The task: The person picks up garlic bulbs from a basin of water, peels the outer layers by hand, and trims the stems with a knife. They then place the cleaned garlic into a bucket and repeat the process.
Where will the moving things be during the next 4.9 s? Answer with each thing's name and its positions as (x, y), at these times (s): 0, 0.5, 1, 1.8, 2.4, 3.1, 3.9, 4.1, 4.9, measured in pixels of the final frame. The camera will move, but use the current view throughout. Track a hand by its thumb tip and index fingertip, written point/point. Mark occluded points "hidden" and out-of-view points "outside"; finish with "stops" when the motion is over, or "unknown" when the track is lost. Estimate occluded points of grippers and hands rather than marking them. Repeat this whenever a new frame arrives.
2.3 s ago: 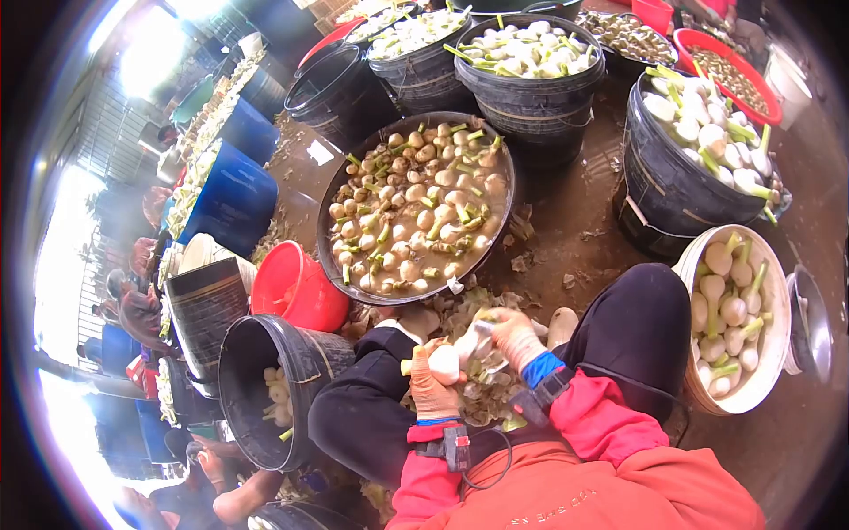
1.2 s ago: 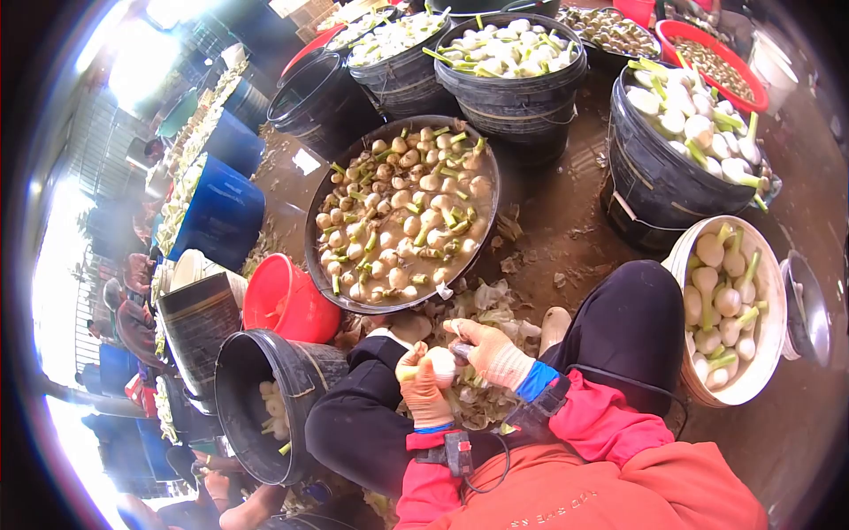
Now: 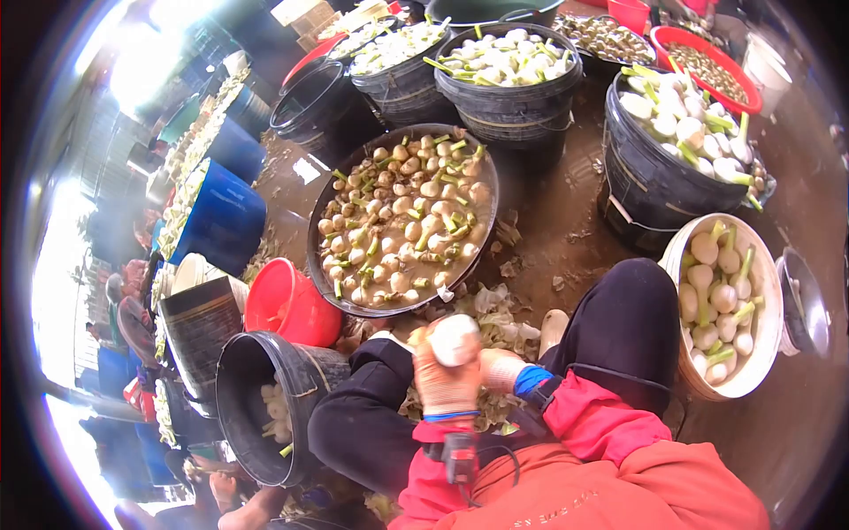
garlic bulb with green stem: hidden hidden (442, 270) (440, 352) (447, 348) (438, 344) (449, 367) (460, 366) (365, 351)
left hand: (416, 341)/(441, 329) (442, 269)/(433, 268) (454, 273)/(448, 269) (420, 353)/(435, 339) (433, 351)/(443, 338) (451, 347)/(417, 333) (437, 355)/(440, 342) (470, 371)/(446, 333) (335, 367)/(359, 340)
right hand: (482, 379)/(467, 365) (462, 377)/(453, 371) (457, 350)/(456, 346) (465, 337)/(455, 322) (459, 338)/(456, 324) (453, 353)/(452, 340) (470, 342)/(463, 330) (457, 351)/(449, 340) (470, 337)/(465, 328)

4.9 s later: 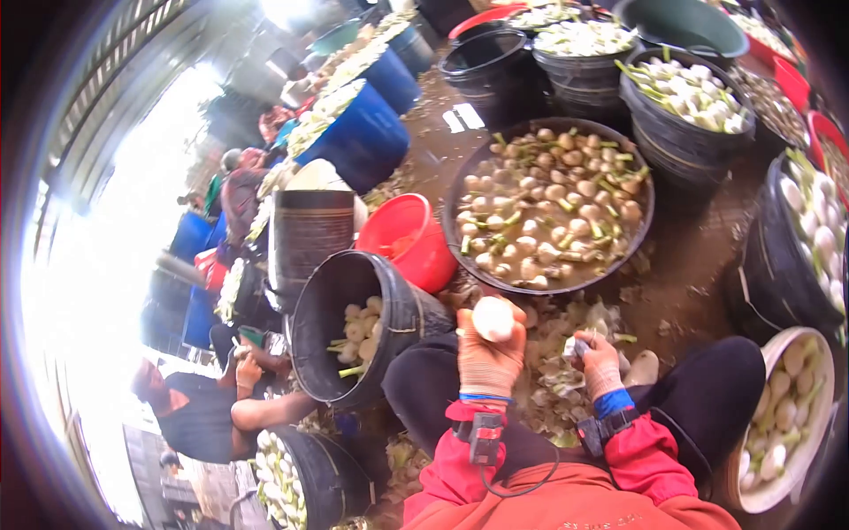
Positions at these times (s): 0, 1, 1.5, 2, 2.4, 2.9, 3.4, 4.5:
garlic bulb with green stem: hidden hidden (582, 282) (558, 347) (570, 349) (560, 346) (555, 328) (544, 350)
small knife: (580, 348) (565, 342) (587, 319) (570, 342) (573, 342) (577, 342) (575, 343) (606, 329)
left hand: (456, 322)/(490, 305) (564, 257)/(568, 249) (569, 258)/(573, 260) (571, 364)/(553, 319) (570, 363)/(562, 326) (562, 350)/(556, 327) (551, 335)/(543, 323) (522, 343)/(537, 339)
right hand: (577, 343)/(575, 334) (563, 336)/(564, 333) (585, 311)/(597, 299) (567, 334)/(567, 316) (573, 346)/(578, 324) (571, 337)/(570, 323) (572, 338)/(572, 326) (606, 324)/(609, 310)

